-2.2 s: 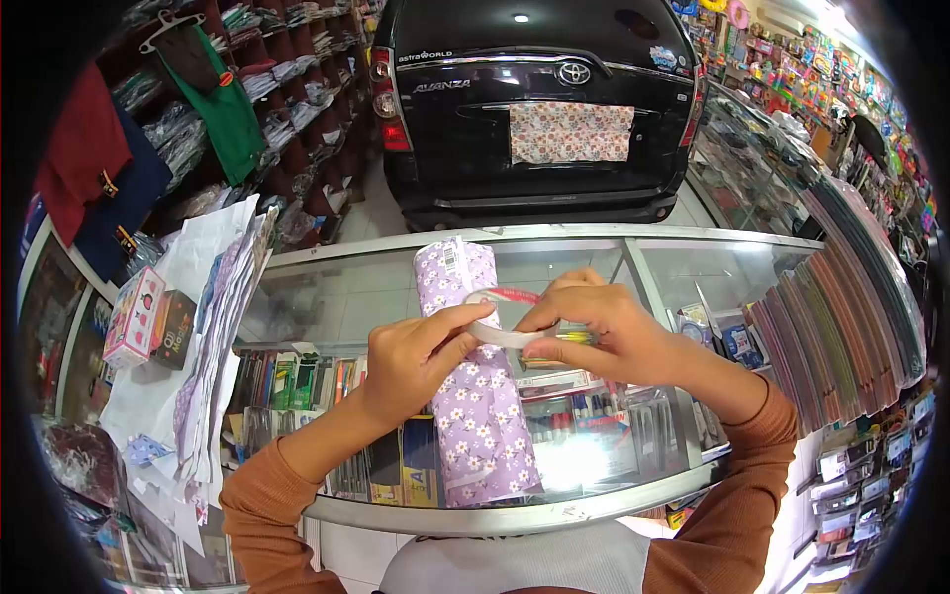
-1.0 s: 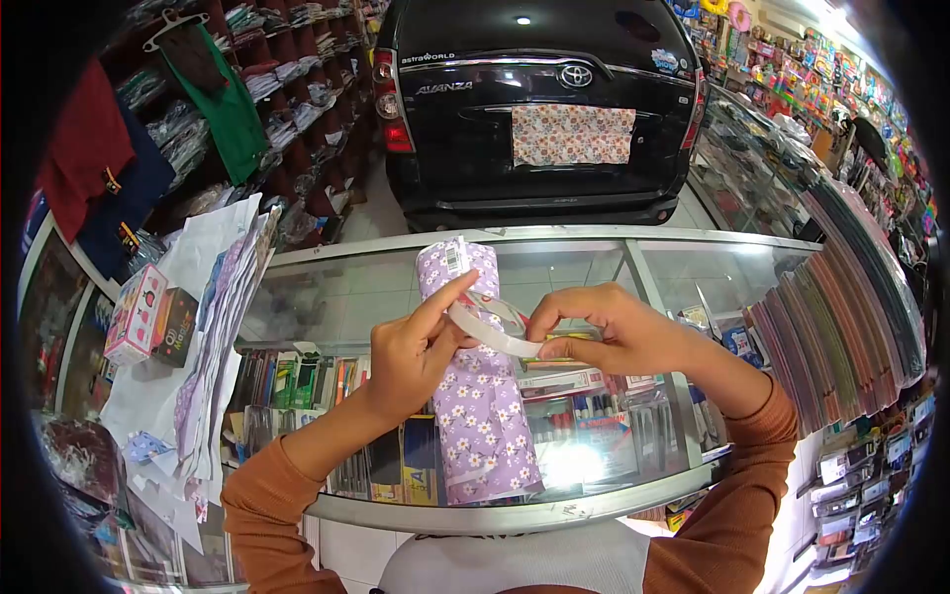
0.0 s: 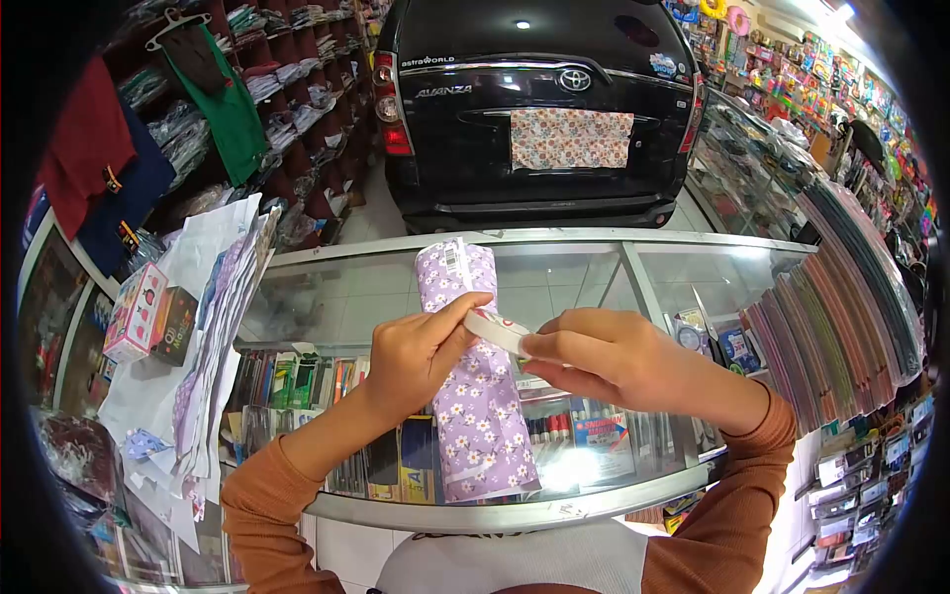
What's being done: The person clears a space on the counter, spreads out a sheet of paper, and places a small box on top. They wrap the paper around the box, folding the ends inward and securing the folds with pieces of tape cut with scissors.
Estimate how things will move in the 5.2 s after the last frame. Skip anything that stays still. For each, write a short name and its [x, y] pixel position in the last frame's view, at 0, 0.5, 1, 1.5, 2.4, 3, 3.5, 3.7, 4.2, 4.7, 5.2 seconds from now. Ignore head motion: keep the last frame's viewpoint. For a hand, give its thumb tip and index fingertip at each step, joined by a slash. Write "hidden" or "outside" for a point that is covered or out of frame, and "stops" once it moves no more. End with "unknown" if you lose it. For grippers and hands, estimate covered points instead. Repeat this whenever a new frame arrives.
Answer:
roll of clear tape: [502, 333] [504, 333] [507, 294] [515, 280] [527, 298] [524, 294] [524, 293] [514, 291] [519, 293] [524, 294] [517, 283]
left hand: [467, 325]/[481, 295] [478, 328]/[489, 288] [515, 366]/[489, 333] [503, 340]/[493, 326] [506, 351]/[497, 336] [507, 351]/[499, 334] [508, 352]/[499, 339] [510, 352]/[501, 340] [511, 354]/[505, 337] [516, 343]/[505, 335] [513, 340]/[498, 330]
right hand: [538, 377]/[514, 341] [549, 388]/[519, 360] [523, 338]/[530, 293] [512, 331]/[518, 256] [558, 298]/[549, 280] [552, 309]/[558, 286] [555, 301]/[548, 277] [549, 296]/[541, 273] [556, 313]/[552, 290] [557, 321]/[560, 300] [549, 321]/[543, 277]

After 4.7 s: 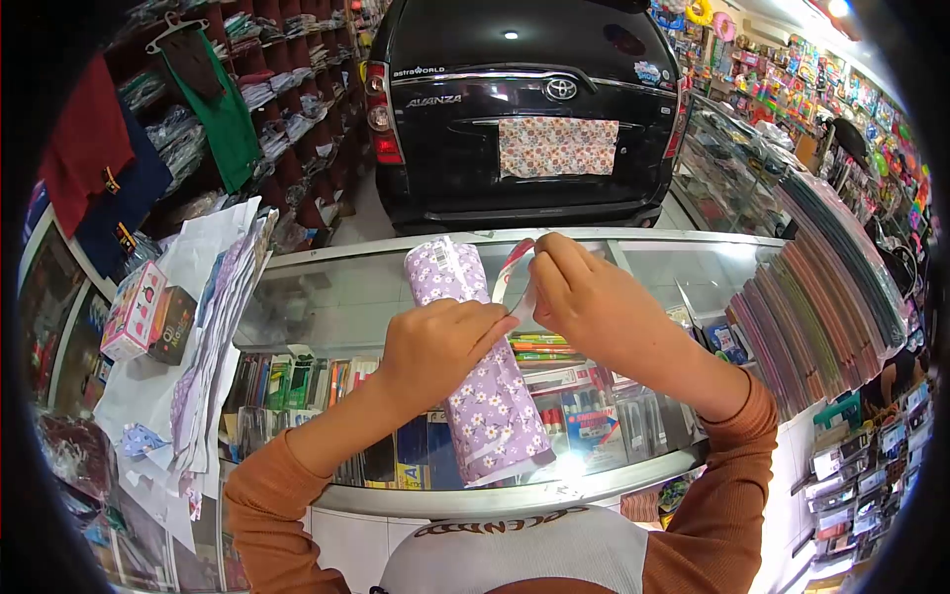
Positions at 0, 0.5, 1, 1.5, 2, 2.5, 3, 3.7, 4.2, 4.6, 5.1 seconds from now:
roll of clear tape: [515, 281] [508, 270] [498, 267] [524, 294] [525, 324] [614, 317] [581, 350] stops
left hand: [509, 326]/[498, 319] [507, 323]/[492, 314] [495, 312]/[484, 306] [494, 306]/[471, 281] [483, 304]/[474, 293] [496, 321]/[488, 314] [507, 331]/[496, 324] [500, 336]/[489, 329] unknown
right hand: [546, 303]/[548, 282] [540, 301]/[533, 260] [511, 255]/[505, 233] [521, 271]/[504, 260] [535, 288]/[525, 276] [631, 314]/[639, 295] [654, 347]/[656, 325] unknown

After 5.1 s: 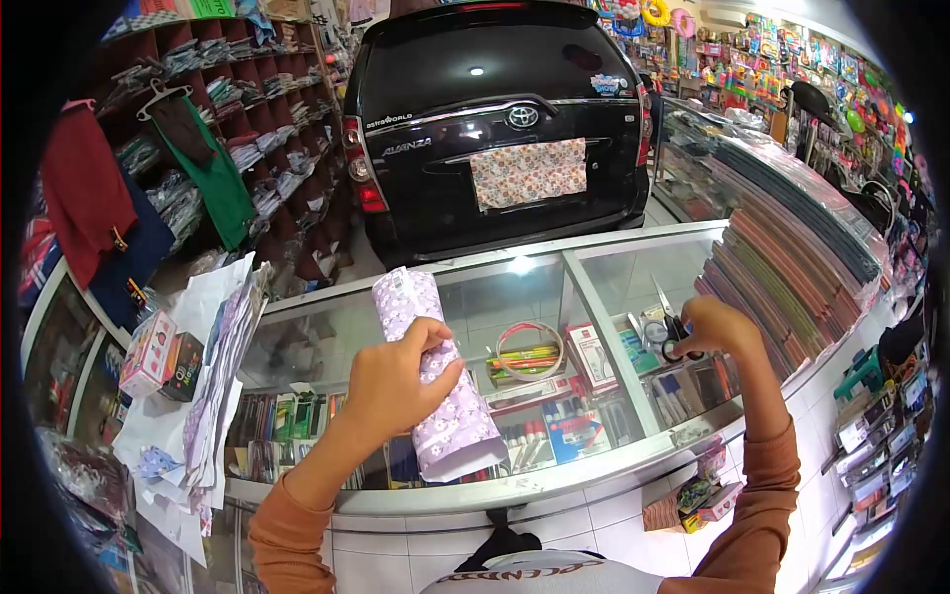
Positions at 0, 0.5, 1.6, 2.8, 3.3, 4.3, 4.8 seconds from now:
black and green scissors: [671, 324] [609, 311] [617, 297] [555, 373] [628, 392] [618, 400] [618, 400]
left hand: [455, 365]/[441, 337] [461, 364]/[450, 334] [478, 368]/[496, 323] [475, 364]/[494, 313] [477, 363]/[489, 298] [476, 358]/[479, 301] [452, 317]/[437, 258]
right hand: [678, 355]/[688, 331] [629, 337]/[629, 311] [610, 329]/[628, 308] [561, 348]/[548, 411] [660, 436]/[664, 388] [514, 357]/[491, 318] [506, 328]/[486, 322]

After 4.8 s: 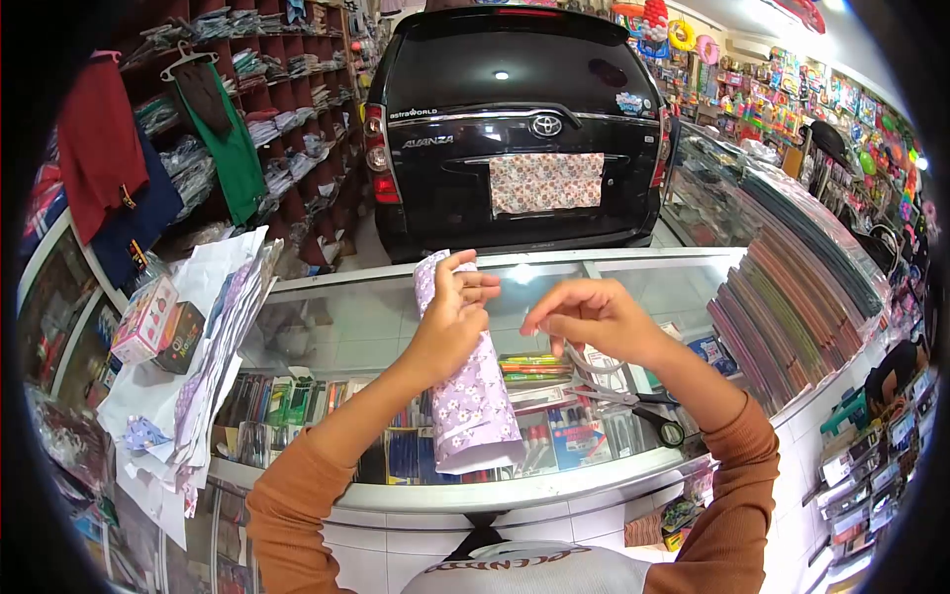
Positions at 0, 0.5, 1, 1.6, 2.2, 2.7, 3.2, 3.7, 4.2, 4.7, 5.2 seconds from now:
left hand: [482, 313]/[473, 252] [451, 309]/[436, 251] [449, 339]/[452, 295] [457, 336]/[460, 322] [457, 339]/[450, 317] [464, 375]/[457, 307] [466, 378]/[458, 311] [465, 380]/[459, 311] [465, 380]/[459, 311] [465, 381]/[450, 291] [457, 375]/[448, 351]
right hand: [544, 328]/[525, 320] [469, 349]/[489, 245] [482, 332]/[501, 266] [475, 333]/[505, 269] [475, 331]/[506, 255] [469, 334]/[467, 257] [469, 343]/[464, 262] [467, 348]/[459, 262] [469, 349]/[460, 261] [464, 355]/[450, 260] [480, 353]/[457, 261]

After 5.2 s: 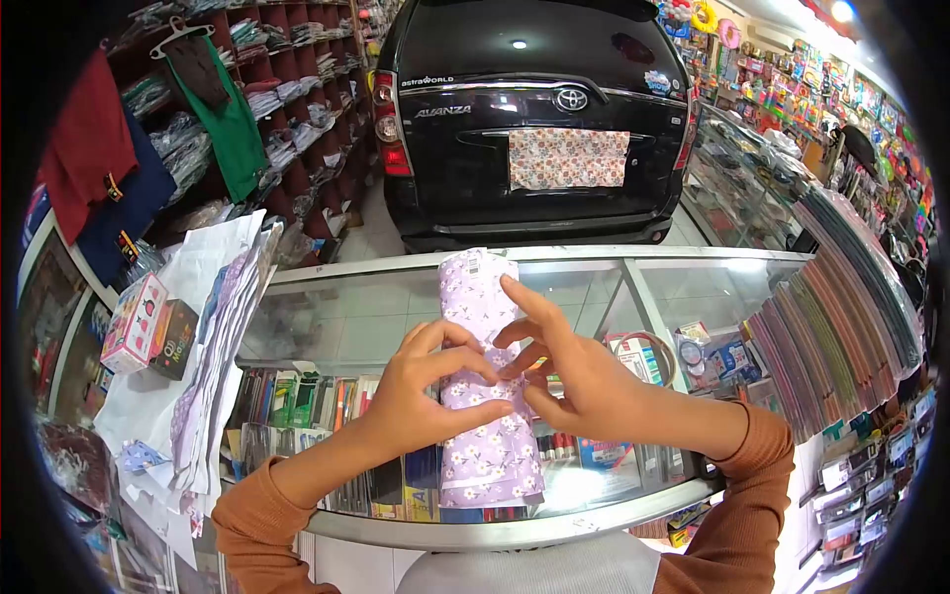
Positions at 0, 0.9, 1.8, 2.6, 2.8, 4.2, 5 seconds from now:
left hand: [498, 412]/[487, 383] [491, 411]/[490, 393] [498, 421]/[476, 386] [498, 420]/[475, 385] [499, 421]/[476, 386] [499, 421]/[479, 386] [497, 425]/[496, 410]
right hand: [528, 389]/[507, 279] [521, 397]/[478, 325] [523, 365]/[515, 259] [529, 356]/[533, 240] [541, 340]/[552, 219] [518, 375]/[515, 284] [524, 369]/[502, 282]

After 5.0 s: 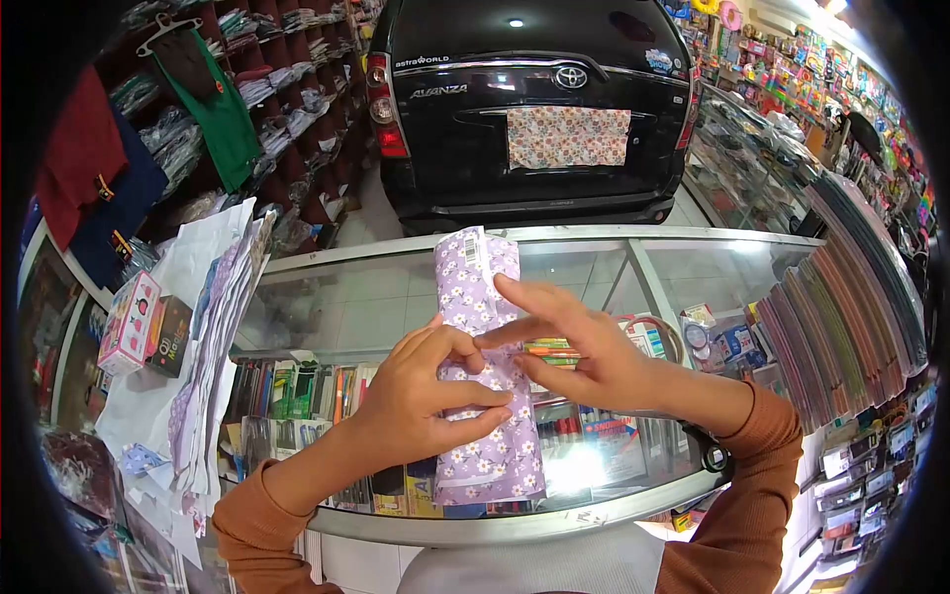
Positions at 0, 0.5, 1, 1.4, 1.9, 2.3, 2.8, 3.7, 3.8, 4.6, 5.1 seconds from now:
package wrapped in purple floral paper: [484, 367] [484, 367] [485, 366] [486, 366] [488, 367] [487, 367] [488, 372] [496, 395] [491, 393] [488, 407] [494, 414]
left hand: [498, 419]/[498, 404] [497, 419]/[497, 406] [498, 415]/[493, 398] [484, 402]/[480, 371] [484, 404]/[486, 375] [484, 403]/[485, 375] [483, 401]/[491, 339] [489, 429]/[477, 349] [478, 428]/[476, 357] [490, 455]/[461, 376] [483, 483]/[470, 420]
right hand: [527, 359]/[502, 267] [509, 367]/[501, 252] [508, 378]/[500, 256] [511, 378]/[505, 251] [504, 359]/[525, 228] [497, 328]/[519, 204] [517, 273]/[503, 247] [509, 432]/[485, 371] [514, 434]/[484, 374] [504, 459]/[487, 381] [539, 447]/[521, 413]

